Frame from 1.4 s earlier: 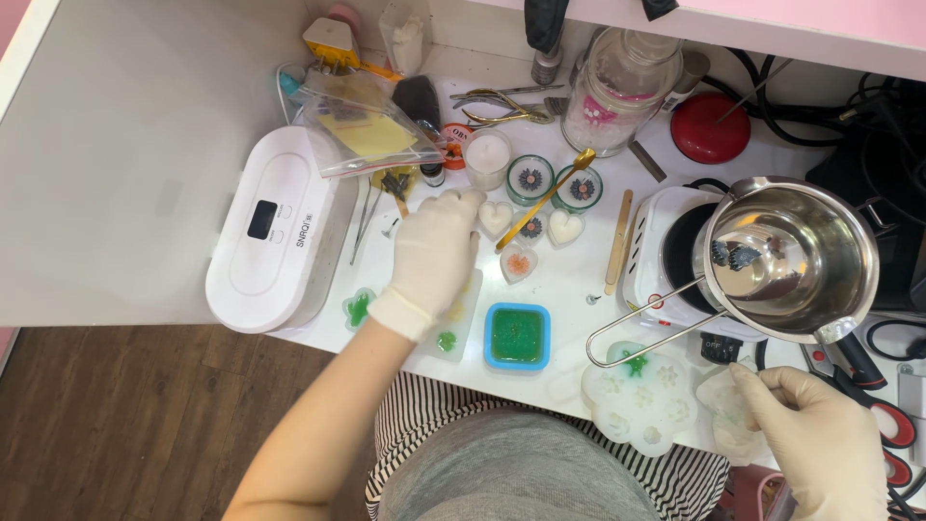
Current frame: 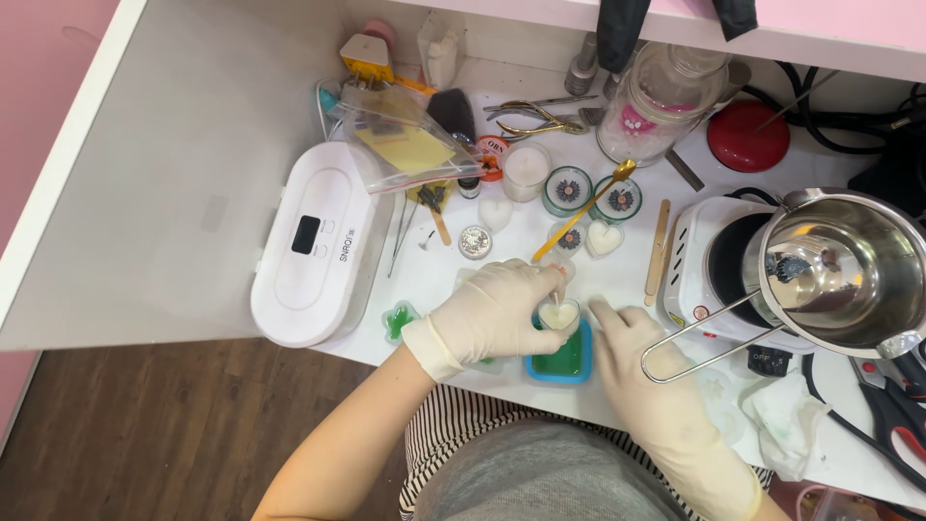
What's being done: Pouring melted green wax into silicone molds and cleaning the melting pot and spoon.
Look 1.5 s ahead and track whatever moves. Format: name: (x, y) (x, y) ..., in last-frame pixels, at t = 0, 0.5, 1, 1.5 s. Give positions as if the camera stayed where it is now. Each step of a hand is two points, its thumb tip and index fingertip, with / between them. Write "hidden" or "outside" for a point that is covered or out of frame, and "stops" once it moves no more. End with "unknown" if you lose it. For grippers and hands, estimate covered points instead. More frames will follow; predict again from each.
white heart candle in clear cup: (557, 314) (548, 313) (543, 312) (542, 292)
heart cup with orange center: (558, 268) (545, 258) (537, 246) (536, 221)
left hand: (562, 334)/(554, 292) (559, 328)/(535, 304) (555, 327)/(533, 303) (548, 307)/(527, 280)
right hand: (601, 340)/(593, 304) (552, 256)/(539, 234) (558, 233)/(552, 217) (569, 318)/(567, 276)

